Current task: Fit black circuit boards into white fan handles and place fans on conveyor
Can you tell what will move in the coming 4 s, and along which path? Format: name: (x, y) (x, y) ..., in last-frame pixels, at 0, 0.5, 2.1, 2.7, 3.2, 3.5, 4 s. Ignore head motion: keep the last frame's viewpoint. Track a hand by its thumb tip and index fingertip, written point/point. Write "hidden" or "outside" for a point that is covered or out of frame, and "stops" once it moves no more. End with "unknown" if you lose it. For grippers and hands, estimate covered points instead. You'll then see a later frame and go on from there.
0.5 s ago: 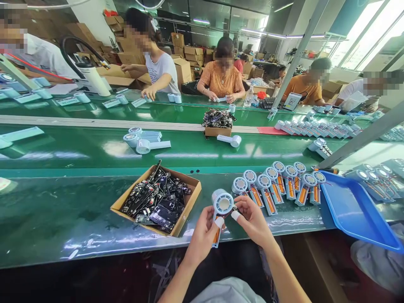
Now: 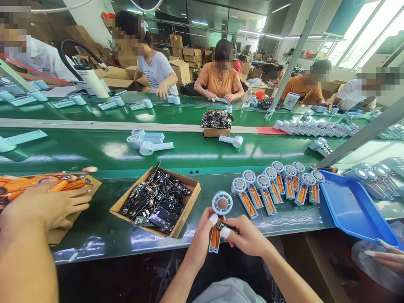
white handheld fan housing: (218, 218) (224, 214) (227, 200) stops
white handheld fan housing: (244, 196) (244, 196) (244, 196) (242, 193) (241, 210) (239, 209) (238, 209)
black circuit board: (228, 227) (233, 232) (209, 204) stops
black circuit board: hidden hidden hidden (240, 219) (218, 221) (226, 218) (228, 217)
left hand: (217, 215)/(221, 214) (224, 216)/(223, 210) (178, 187)/(183, 188) (240, 218)/(243, 216) (222, 222)/(224, 218) (229, 219)/(229, 231) (226, 220)/(229, 228)
right hand: (220, 229)/(229, 245) (231, 222)/(229, 236) (242, 216)/(240, 200) (241, 198)/(237, 201) (242, 213)/(234, 211) (239, 216)/(231, 216) (237, 216)/(231, 219)

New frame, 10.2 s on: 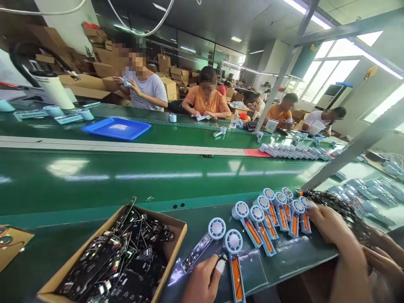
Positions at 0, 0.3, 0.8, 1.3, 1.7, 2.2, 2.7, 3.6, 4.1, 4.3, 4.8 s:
black circuit board: (222, 259) (222, 260) (222, 252) (219, 261) (217, 268) (219, 266) (217, 269) (214, 274) (213, 271) (215, 265) (213, 271)
left hand: (218, 264)/(223, 267) (219, 266)/(223, 268) (217, 259)/(221, 269) (219, 266)/(223, 270) (214, 279)/(217, 265) (218, 274)/(224, 270) (225, 269)/(225, 278) (218, 277)/(224, 266) (213, 276)/(218, 255) (210, 275)/(222, 254) (213, 275)/(215, 256)

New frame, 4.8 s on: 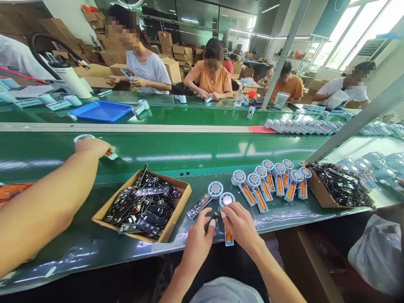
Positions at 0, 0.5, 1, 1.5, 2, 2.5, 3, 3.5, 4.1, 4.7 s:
black circuit board: (212, 220) (213, 222) (216, 217) (213, 218) (243, 235) (244, 217) (238, 240) (235, 233) (229, 225) (230, 223)
left hand: (211, 221)/(214, 210) (212, 224)/(219, 214) (212, 225)/(218, 214) (217, 218)/(224, 212) (231, 224)/(227, 214) (225, 212)/(224, 209) (223, 218)/(227, 211) (224, 217)/(227, 216) (220, 215)/(219, 205) (221, 213)/(221, 205)
right hand: (227, 212)/(219, 213) (225, 215)/(218, 218) (224, 214)/(218, 219) (223, 211)/(217, 213) (232, 217)/(230, 219) (243, 219)/(237, 212) (227, 226)/(236, 246) (232, 232)/(229, 225) (231, 227)/(229, 207) (232, 233)/(228, 205)

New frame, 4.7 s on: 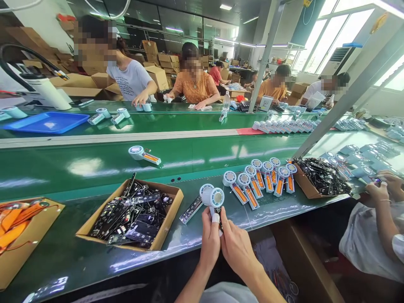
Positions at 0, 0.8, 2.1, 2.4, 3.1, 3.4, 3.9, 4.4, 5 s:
white handheld fan housing: (198, 203) (198, 203) (208, 146) (218, 146) stops
white handheld fan housing: (217, 209) (226, 210) (214, 144) (225, 145) stops
white handheld fan housing: (144, 156) (144, 156) (144, 156) (144, 156) (210, 194) (215, 201) (212, 206) (210, 205) (202, 206)
black circuit board: (191, 210) (191, 210) (209, 151) (221, 150) stops
black circuit board: (220, 221) (230, 216) hidden (227, 150) stops
black circuit board: hidden hidden hidden hidden hidden hidden (165, 214) (199, 218) (199, 219)
left hand: (213, 214)/(213, 206) (218, 216)/(223, 210) (195, 208)/(201, 207) (195, 209)/(200, 207) (164, 202)/(171, 197) (143, 201)/(148, 200) (158, 207)/(163, 201) (204, 217)/(202, 225) (203, 218)/(205, 222)
right hand: (225, 232)/(219, 205) (232, 226)/(233, 204) (209, 149)/(214, 145) (176, 152)/(180, 147) (221, 211)/(214, 201) (221, 217)/(216, 207) (232, 216)/(221, 209) (221, 205)/(217, 204) (219, 200)/(215, 203)

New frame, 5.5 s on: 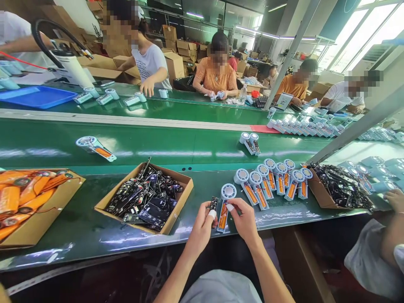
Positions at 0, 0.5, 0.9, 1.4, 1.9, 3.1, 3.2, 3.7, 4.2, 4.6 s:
white handheld fan housing: (225, 206) (225, 212) (225, 213) (225, 212) (225, 214) (223, 214) (222, 214) (222, 214) (220, 219) (219, 221)
black circuit board: (213, 207) (205, 204) (198, 202) (206, 190) (213, 207) (218, 213) (216, 213) (216, 215) (213, 218) (212, 220)
left hand: (214, 210)/(215, 206) (207, 205)/(205, 195) (202, 202)/(202, 192) (207, 207)/(205, 199) (206, 208)/(216, 205) (217, 217)/(224, 211) (216, 216)/(223, 212) (215, 216)/(222, 217) (209, 221)/(216, 214) (213, 225)/(217, 227)
right hand: (230, 204)/(226, 203) (230, 209)/(228, 207) (234, 212)/(228, 210) (234, 211)/(228, 209) (234, 211)/(228, 210) (228, 212)/(221, 214) (227, 212)/(221, 213) (228, 214)/(219, 211) (224, 220)/(218, 222) (221, 224)/(214, 225)

